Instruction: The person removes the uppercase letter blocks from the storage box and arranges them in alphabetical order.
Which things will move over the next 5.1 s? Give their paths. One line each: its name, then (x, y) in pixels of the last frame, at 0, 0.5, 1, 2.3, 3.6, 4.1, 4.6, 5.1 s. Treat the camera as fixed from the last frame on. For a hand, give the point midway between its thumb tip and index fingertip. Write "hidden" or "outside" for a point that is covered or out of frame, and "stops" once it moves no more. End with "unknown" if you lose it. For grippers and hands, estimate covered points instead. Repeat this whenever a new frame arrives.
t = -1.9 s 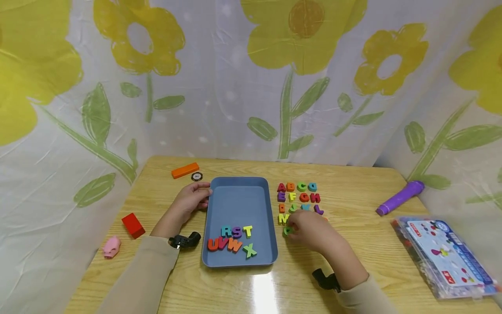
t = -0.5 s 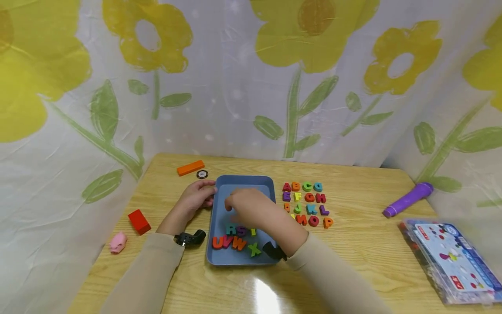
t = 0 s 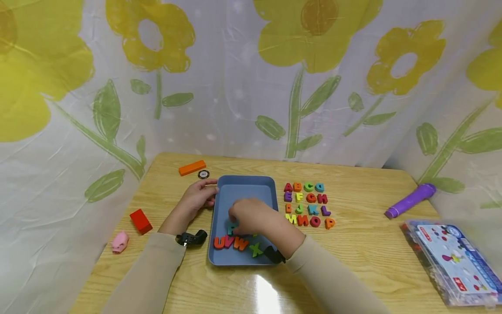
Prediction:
teal letter R block: (232, 229) (231, 227) (230, 225) (304, 232) hidden hidden (305, 233) (305, 233)
purple letter S block: (243, 231) (243, 231) (243, 231) (243, 231) (242, 229) (242, 224) (298, 210) (318, 232)
right hand: (229, 228) (228, 227) (226, 225) (300, 234) (236, 229) (239, 227) (291, 215) (311, 233)

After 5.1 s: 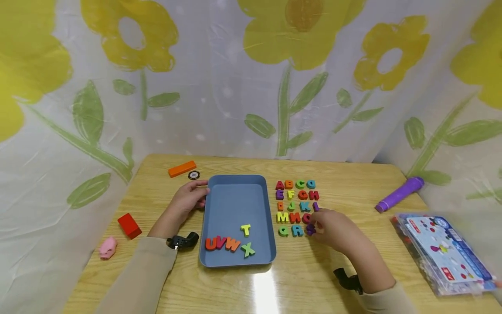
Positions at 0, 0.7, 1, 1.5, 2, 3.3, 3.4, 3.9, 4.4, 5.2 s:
yellow letter T block: (246, 229) (246, 229) (246, 229) (246, 229) (245, 229) (309, 212) (316, 220) (323, 231) stops
right hand: (303, 231) (305, 227) (281, 212) (235, 220) (240, 230) (301, 214) (310, 221) (316, 233) (315, 230) (205, 227)

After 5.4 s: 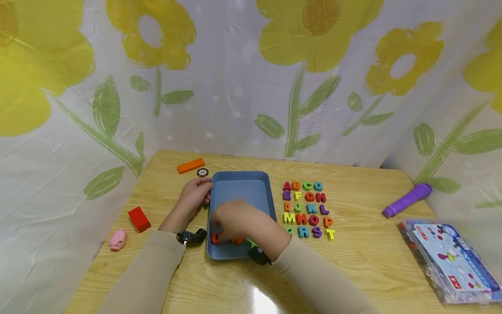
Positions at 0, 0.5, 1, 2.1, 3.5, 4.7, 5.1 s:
red-orange letter U block: (216, 238) (215, 237) (222, 224) (293, 246) hidden hidden (292, 246)
crimson letter V block: (228, 238) (228, 238) (228, 238) (228, 238) hidden (223, 230) (275, 214)
right hand: (215, 235) (214, 237) (221, 226) (287, 248) (222, 231) (223, 231) (269, 220)

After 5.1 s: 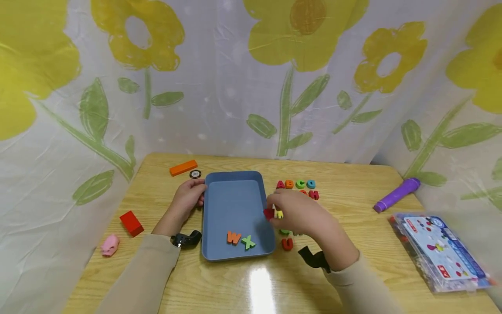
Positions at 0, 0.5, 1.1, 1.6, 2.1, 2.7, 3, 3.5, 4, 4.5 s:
crimson letter V block: (269, 213) (302, 242) stops
orange letter W block: (233, 238) (233, 238) (233, 238) (233, 238) (233, 238) (230, 234) (232, 221) (310, 225) (314, 242) (314, 245)
right hand: (264, 219) (295, 245) (290, 240) (239, 207) (228, 230) (229, 233) (232, 224) (303, 228) (308, 245) (292, 229)

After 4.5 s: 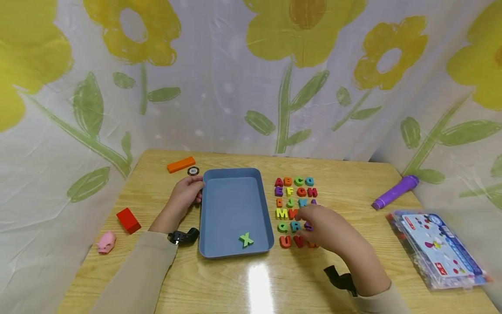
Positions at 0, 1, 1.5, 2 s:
green letter X block: (246, 239) (244, 239) (248, 232) (295, 215)
right hand: (290, 227) (243, 237) (247, 232) (290, 219)

